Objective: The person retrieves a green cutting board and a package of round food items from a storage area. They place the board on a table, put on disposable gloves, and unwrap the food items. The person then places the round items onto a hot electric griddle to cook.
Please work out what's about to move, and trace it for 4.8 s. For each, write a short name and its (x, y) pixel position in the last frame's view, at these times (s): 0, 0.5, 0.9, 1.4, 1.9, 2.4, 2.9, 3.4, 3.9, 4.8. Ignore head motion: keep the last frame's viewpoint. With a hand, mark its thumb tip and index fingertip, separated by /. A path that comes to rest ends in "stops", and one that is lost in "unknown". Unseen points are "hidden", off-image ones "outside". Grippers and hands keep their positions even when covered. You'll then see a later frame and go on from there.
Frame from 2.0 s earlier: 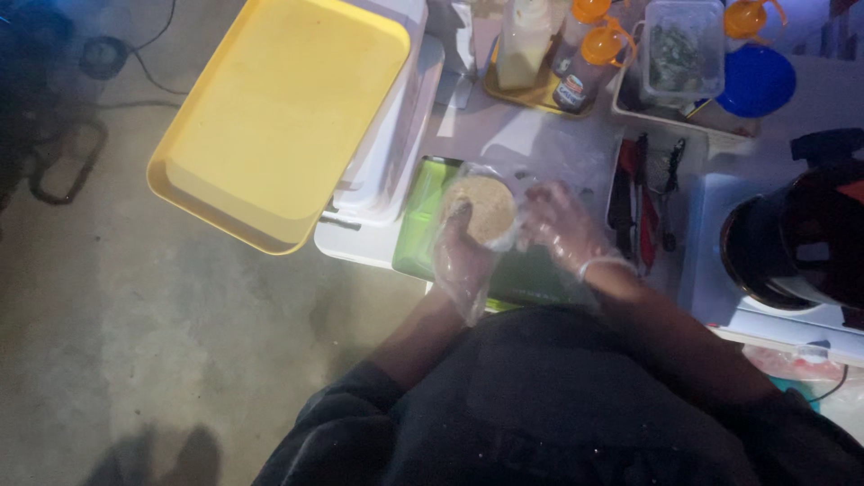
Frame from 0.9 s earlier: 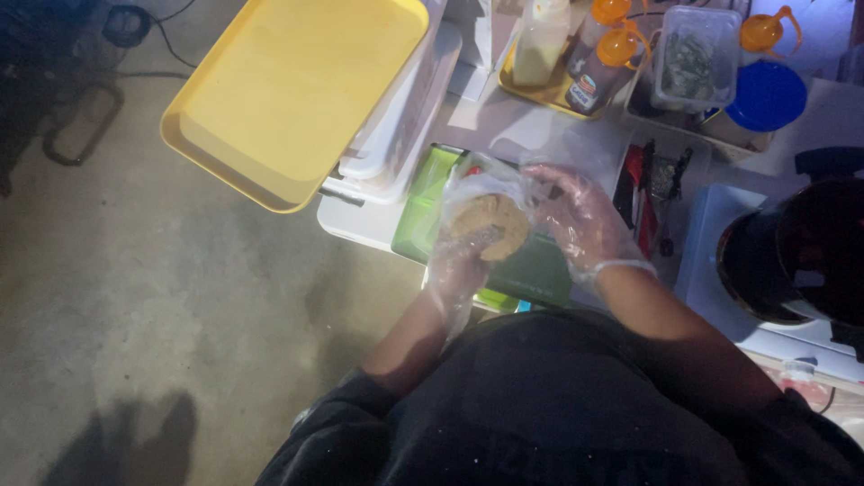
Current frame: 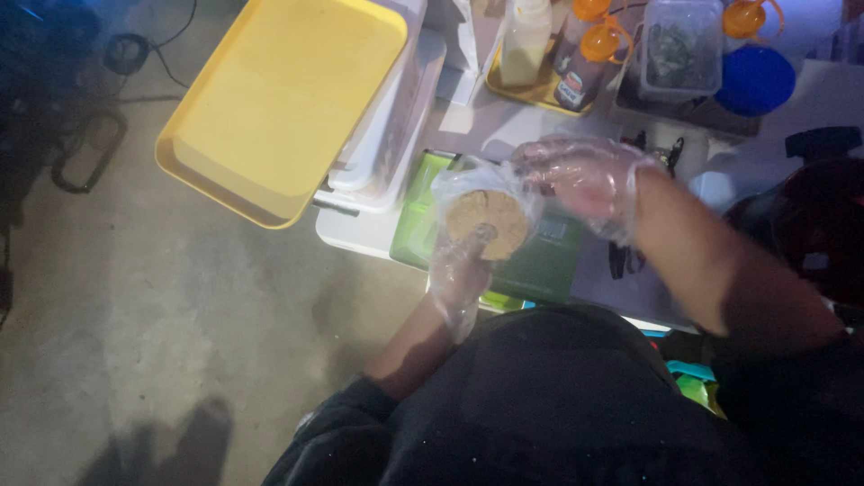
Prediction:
round tan patty: (486, 223) (480, 221) (474, 221) (478, 226) (468, 218) (465, 218) (478, 229) (471, 228) (543, 230) outside
stack of patties in plastic wrap: (483, 217) (477, 216) (473, 217) (474, 221) (466, 215) (463, 213) (473, 223) (469, 224) (528, 225) (686, 264)
left hand: (488, 233)/(478, 189) (485, 228)/(469, 193) (480, 226)/(464, 192) (490, 233)/(470, 189) (477, 222)/(452, 195) (477, 222)/(464, 192) (478, 235)/(471, 191) (468, 220)/(465, 191) (520, 220)/(532, 202) (662, 244)/(670, 228)
right hand: (543, 189)/(513, 178) (536, 210)/(536, 198) (542, 210)/(537, 198) (504, 196)/(496, 165) (531, 177)/(538, 161) (519, 242)/(513, 226) (515, 221)/(519, 202) (519, 217)/(522, 212) (550, 235)/(548, 208) outside

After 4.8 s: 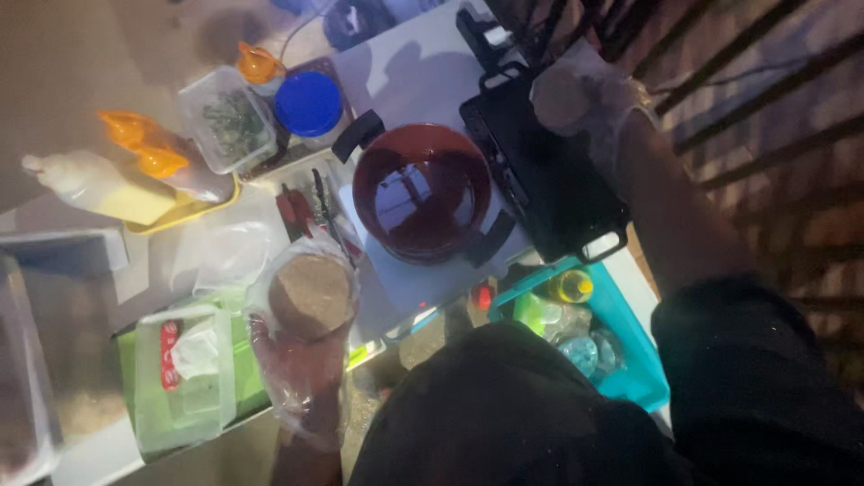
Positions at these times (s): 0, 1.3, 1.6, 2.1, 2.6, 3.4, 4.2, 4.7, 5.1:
round tan patty: (560, 99) (492, 156) stops
round tan patty: (311, 293) (121, 455) (153, 446) outside (116, 485) (123, 468) (137, 460) (159, 441) (217, 397)
stack of patties in plastic wrap: (311, 290) (116, 457) (149, 448) outside (107, 484) (115, 467) (123, 460) (148, 440) (205, 397)
clear plastic separator sheet: (578, 74) (338, 228) (297, 298) hidden hidden hidden hidden hidden hidden
left hand: (248, 313)/(282, 269) outside/(87, 438) outside/(119, 431) outside/(40, 465) outside/(89, 451) (111, 474)/(104, 437) (124, 465)/(117, 428) (143, 445)/(141, 413) (200, 412)/(183, 390)
right hand: (568, 98)/(563, 69) (375, 219)/(349, 205) (286, 326)/(281, 316) (127, 426)/(116, 408) (140, 417)/(134, 400) (146, 411)/(132, 390) (180, 402)/(172, 394) (188, 385)/(186, 378) (207, 370)/(202, 356)

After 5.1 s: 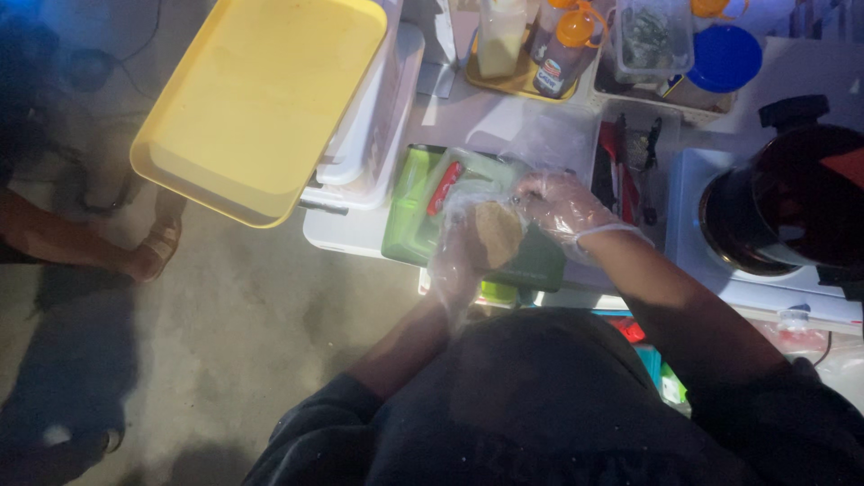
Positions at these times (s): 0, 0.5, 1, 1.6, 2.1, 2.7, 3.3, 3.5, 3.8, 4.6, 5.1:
round tan patty: (491, 234) (495, 235) (510, 228) (624, 210) (632, 150) (644, 157) outside outside outside outside outside
stack of patties in plastic wrap: (483, 227) (488, 230) (500, 223) (601, 207) (558, 191) (574, 163) (706, 158) (698, 161) (667, 166) (599, 179) (603, 193)
clear plastic separator sheet: hidden hidden hidden hidden (587, 180) (586, 151) (736, 148) (723, 155) (688, 159) (612, 168) (624, 173)
left hand: (478, 234)/(465, 210) (505, 243)/(471, 209) (472, 213)/(488, 196) (612, 189)/(630, 173) (574, 183)/(586, 162) (595, 198)/(595, 170) (712, 191)/(726, 160) (702, 206)/(712, 170) (667, 191)/(649, 152) (582, 205)/(579, 190) (596, 208)/(596, 196)
right hand: (520, 206)/(516, 194) (517, 208)/(514, 202) (547, 194)/(532, 187) (631, 194)/(624, 173) (629, 144)/(607, 118) (649, 139)/(650, 114) outside outside outside outside outside

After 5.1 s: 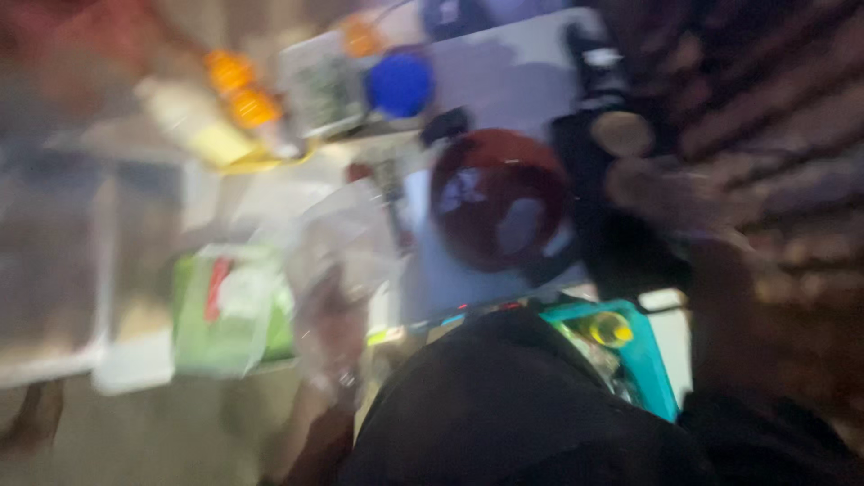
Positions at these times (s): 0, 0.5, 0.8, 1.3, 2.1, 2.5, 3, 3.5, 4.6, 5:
stack of patties in plastic wrap: (335, 263) (286, 307) (189, 360) (131, 367) (162, 372) (172, 353) (174, 350) (220, 334) (198, 336) (204, 339)
clear plastic separator sheet: (346, 236) (310, 298) (294, 152) (292, 209) hidden hidden hidden hidden hidden hidden
left hand: (330, 283)/(333, 267) (298, 329)/(299, 311) (193, 371)/(178, 348) (74, 379)/(123, 334) (152, 385)/(137, 330) (191, 368)/(161, 332) (188, 352)/(165, 319) (222, 336)/(206, 304) (173, 348)/(166, 317) (194, 341)/(196, 321)
right hand: (606, 173)/(628, 150) (328, 273)/(333, 238) (320, 168)/(323, 161) (296, 210)/(300, 176) (226, 307)/(218, 298) (173, 335)/(167, 317) (173, 327)/(165, 320) (196, 301)/(203, 290) (228, 298)/(224, 287) (230, 307)/(218, 295)

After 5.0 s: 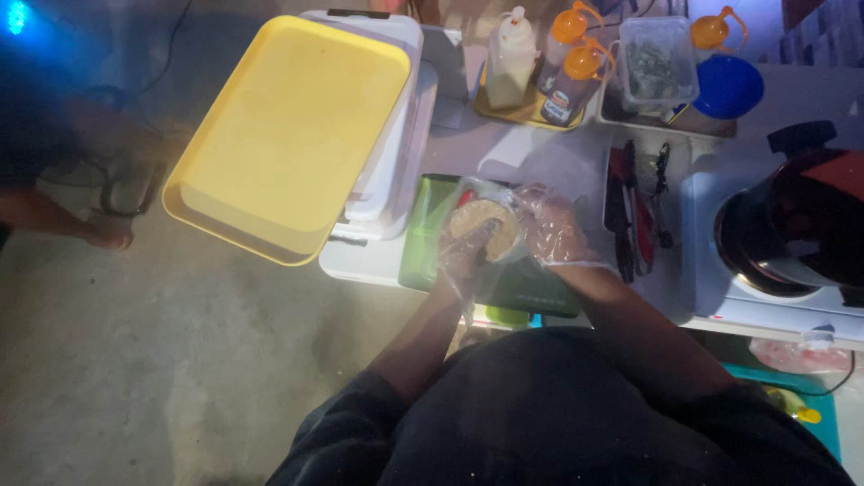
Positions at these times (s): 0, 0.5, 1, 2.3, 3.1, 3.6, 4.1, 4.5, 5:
stack of patties in plastic wrap: (483, 229) (484, 227) (483, 229) (488, 226) (493, 234) (493, 222) (503, 237) (496, 233) (496, 231)
left hand: (491, 226)/(489, 210) (494, 225)/(487, 207) (494, 226)/(490, 205) (507, 248)/(468, 213) (473, 236)/(483, 218) (513, 253)/(483, 215) (502, 237)/(493, 205) (497, 234)/(481, 198) (502, 237)/(484, 194)
right hand: (519, 211)/(510, 196) (523, 213)/(515, 197) (521, 214)/(513, 201) (526, 197)/(525, 195) (516, 218)/(516, 219) (514, 225)/(515, 216) (542, 196)/(535, 194) (544, 241)/(541, 230) (543, 249)/(543, 243)

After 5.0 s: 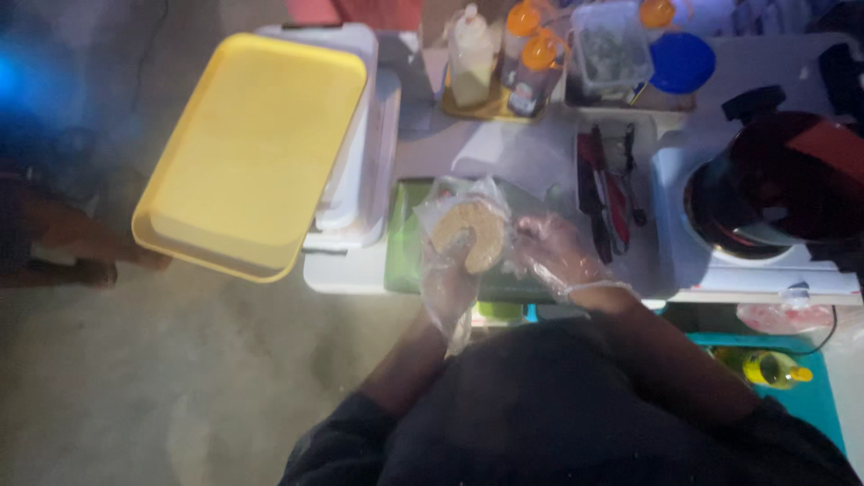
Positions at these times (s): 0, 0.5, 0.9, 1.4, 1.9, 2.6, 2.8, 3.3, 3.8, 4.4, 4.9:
stack of patties in plastic wrap: (467, 234) (475, 224) (472, 227) (478, 230) (485, 230) (482, 230) (480, 227) (505, 241) (506, 236) (488, 236) (482, 238)
left hand: (472, 238)/(452, 198) (477, 228)/(467, 197) (474, 224)/(450, 197) (479, 234)/(450, 190) (488, 237)/(450, 205) (477, 231)/(445, 202) (477, 228)/(448, 201) (512, 247)/(502, 215) (516, 245)/(500, 212) (495, 232)/(471, 200) (492, 238)/(474, 209)
right hand: (519, 244)/(519, 239) (521, 247)/(513, 241) (513, 252)/(511, 246) (527, 223)/(539, 202) (523, 218)/(526, 204) (531, 225)/(536, 202) (528, 234)/(522, 222) (534, 211)/(530, 199) (553, 191)/(549, 183) (513, 211)/(513, 204) (507, 218)/(507, 215)

